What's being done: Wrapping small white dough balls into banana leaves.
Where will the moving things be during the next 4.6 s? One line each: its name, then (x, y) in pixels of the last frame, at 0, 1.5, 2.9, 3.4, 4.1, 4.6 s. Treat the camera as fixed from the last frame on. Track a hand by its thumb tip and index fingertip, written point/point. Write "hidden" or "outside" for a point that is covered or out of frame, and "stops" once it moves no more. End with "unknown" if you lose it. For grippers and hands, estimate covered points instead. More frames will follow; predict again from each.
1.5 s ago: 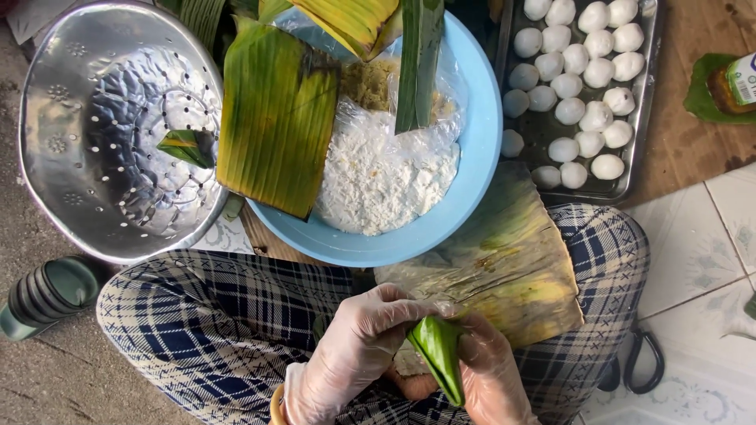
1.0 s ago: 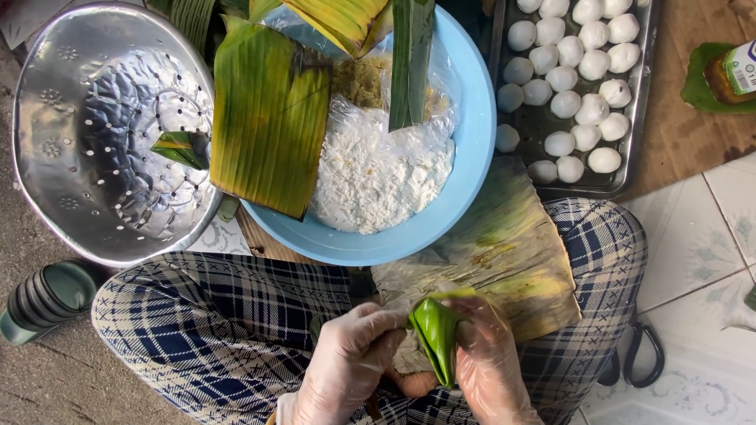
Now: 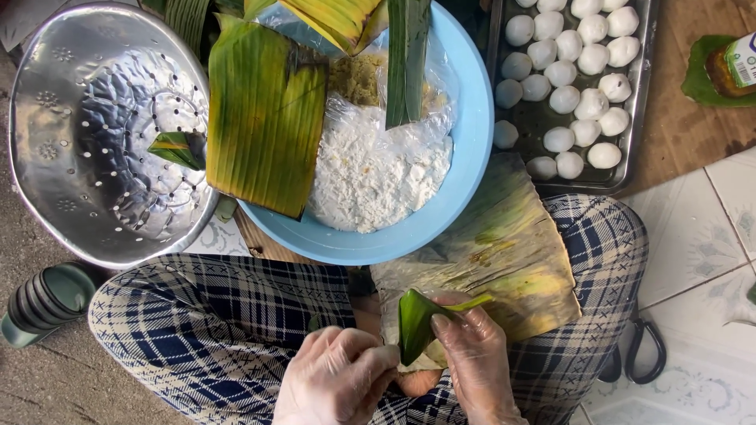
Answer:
green banana leaf parcel: (417, 322) (410, 329) (411, 311) stops
thin leaf tying strip: (464, 305) (434, 350) (424, 313) hidden hidden (432, 338)
left hand: (391, 365)/(396, 356) (422, 342)/(417, 334) (418, 324)/(410, 322) (421, 324)/(414, 323) (421, 325)/(418, 325) (409, 322)/(413, 302)
right hand: (436, 327)/(437, 302) (428, 336)/(429, 322) (421, 339)/(423, 311) (417, 335)/(424, 312) (415, 333)/(425, 319) (420, 340)/(427, 321)

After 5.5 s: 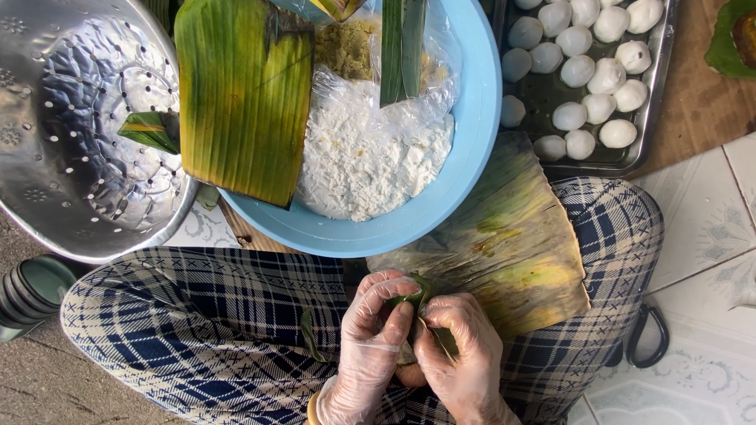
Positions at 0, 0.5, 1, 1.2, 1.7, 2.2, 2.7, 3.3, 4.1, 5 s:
green banana leaf parcel: (409, 302) (407, 306) (408, 308) (408, 308) (409, 312) (412, 311) (415, 310) (412, 320) (415, 316) (418, 307)
thin leaf tying strip: (435, 338) (434, 338) (434, 339) (435, 339) (433, 331) (433, 326) (439, 320) (432, 316) (475, 308) (475, 317)
left hand: (410, 314)/(417, 296) (409, 314)/(419, 297) (411, 313)/(420, 296) (411, 314)/(422, 297) (416, 312)/(423, 304) (416, 312)/(424, 301) (417, 329)/(425, 289) (413, 325)/(416, 299) (412, 320)/(410, 291) (396, 346)/(419, 295)
right hand: (417, 332)/(427, 324) (416, 333)/(424, 324) (416, 331)/(426, 324) (417, 334)/(425, 324) (421, 331)/(427, 319) (422, 328)/(430, 318) (429, 328)/(439, 318) (445, 318)/(456, 290) (448, 318)/(455, 305) (440, 312)/(447, 296)

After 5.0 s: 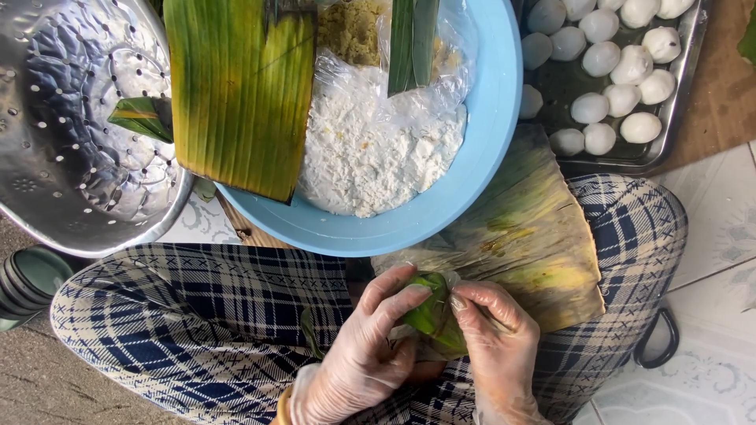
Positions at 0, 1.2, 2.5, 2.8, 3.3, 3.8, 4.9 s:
green banana leaf parcel: (426, 306) (413, 314) (411, 302) (415, 305) (427, 326) (426, 328) (436, 360)
thin leaf tying strip: (484, 316) (458, 329) (447, 266) (451, 267) (422, 388) hidden (450, 260)
left hand: (403, 346)/(429, 295) (430, 342)/(426, 312) (424, 326)/(419, 297) (427, 328)/(420, 297) (435, 360)/(418, 248) (422, 359)/(423, 290) (416, 319)/(419, 302)
right hand: (449, 310)/(456, 294) (432, 333)/(436, 313) (470, 334)/(482, 319) (459, 366)/(488, 277) (431, 357)/(429, 305) (431, 346)/(436, 301) (452, 335)/(426, 284)

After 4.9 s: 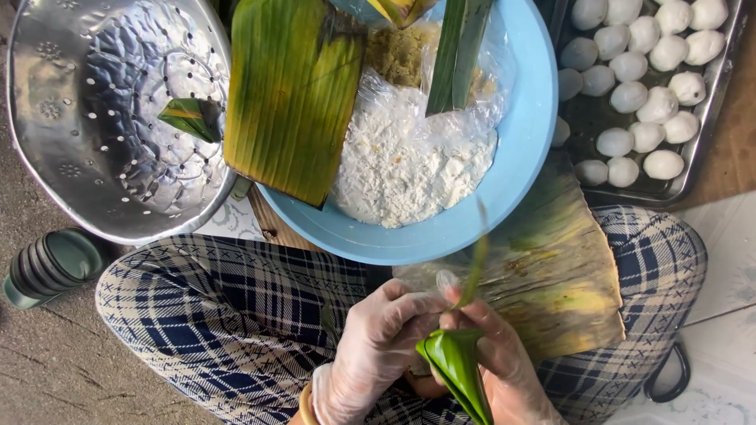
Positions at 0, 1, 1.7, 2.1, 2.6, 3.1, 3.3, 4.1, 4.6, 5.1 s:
green banana leaf parcel: (456, 366) (430, 329) (431, 342) (418, 342) (415, 326) (415, 328) (409, 327) (417, 327) (417, 340) (416, 340)
thin leaf tying strip: (475, 269) (464, 322) (466, 349) (428, 365) (437, 365) (439, 348) (433, 342) (447, 347) (456, 346) (461, 348)
left hand: (439, 324)/(444, 307) (443, 362)/(436, 351) (440, 355)/(435, 349) (425, 343)/(419, 343) (425, 353)/(420, 348) (419, 357)/(427, 341) (413, 353)/(420, 339) (414, 353)/(423, 338) (413, 344)/(414, 326) (414, 342)/(406, 318)
right hand: (475, 342)/(447, 292) (438, 323)/(429, 296) (447, 342)/(448, 322) (435, 377)/(429, 317) (430, 350)/(428, 327) (432, 355)/(427, 323) (431, 358)/(424, 325) (430, 345)/(437, 334) (434, 348)/(441, 339) (434, 344)/(444, 337)

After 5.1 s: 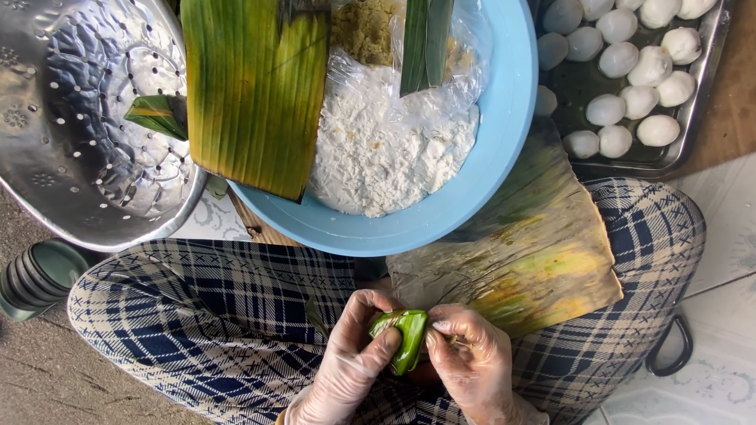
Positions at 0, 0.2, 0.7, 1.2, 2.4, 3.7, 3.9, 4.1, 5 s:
green banana leaf parcel: (404, 336) (403, 335) (411, 332) (413, 326) (414, 328) (411, 324) stops
thin leaf tying strip: (451, 342) (451, 342) (454, 324) (457, 325) (456, 325) stops
left hand: (400, 340)/(393, 314) (397, 337)/(392, 311) (398, 367)/(404, 314) (402, 357)/(406, 304) (404, 355)/(412, 306) (401, 347)/(410, 301) stops
right hand: (424, 340)/(433, 332) (423, 338)/(434, 330) (438, 330)/(444, 319) (435, 332)/(446, 324) (436, 331)/(444, 327) (433, 327)/(440, 321) stops

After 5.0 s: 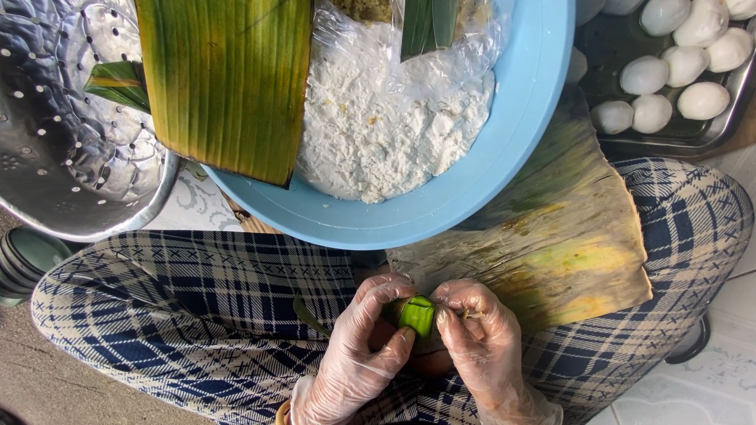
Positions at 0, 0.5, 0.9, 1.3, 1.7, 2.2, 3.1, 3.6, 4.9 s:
green banana leaf parcel: (415, 316) (414, 315) (414, 313) (415, 311) (415, 310) (417, 311) (414, 318) (430, 292) (430, 50)
left hand: (404, 343)/(413, 293) (405, 342)/(414, 293) (405, 339)/(415, 290) (406, 338)/(415, 289) (405, 337)/(417, 289) (405, 337)/(416, 289) (401, 323)/(412, 288) (428, 360)/(427, 284) (417, 10)/(425, 12)
right hand: (439, 319)/(444, 311) (438, 319)/(446, 312) (437, 318)/(446, 309) (437, 316)/(443, 307) (438, 315)/(443, 305) (441, 312)/(445, 299) (433, 313)/(439, 306) (455, 288)/(467, 274) (427, 85)/outside

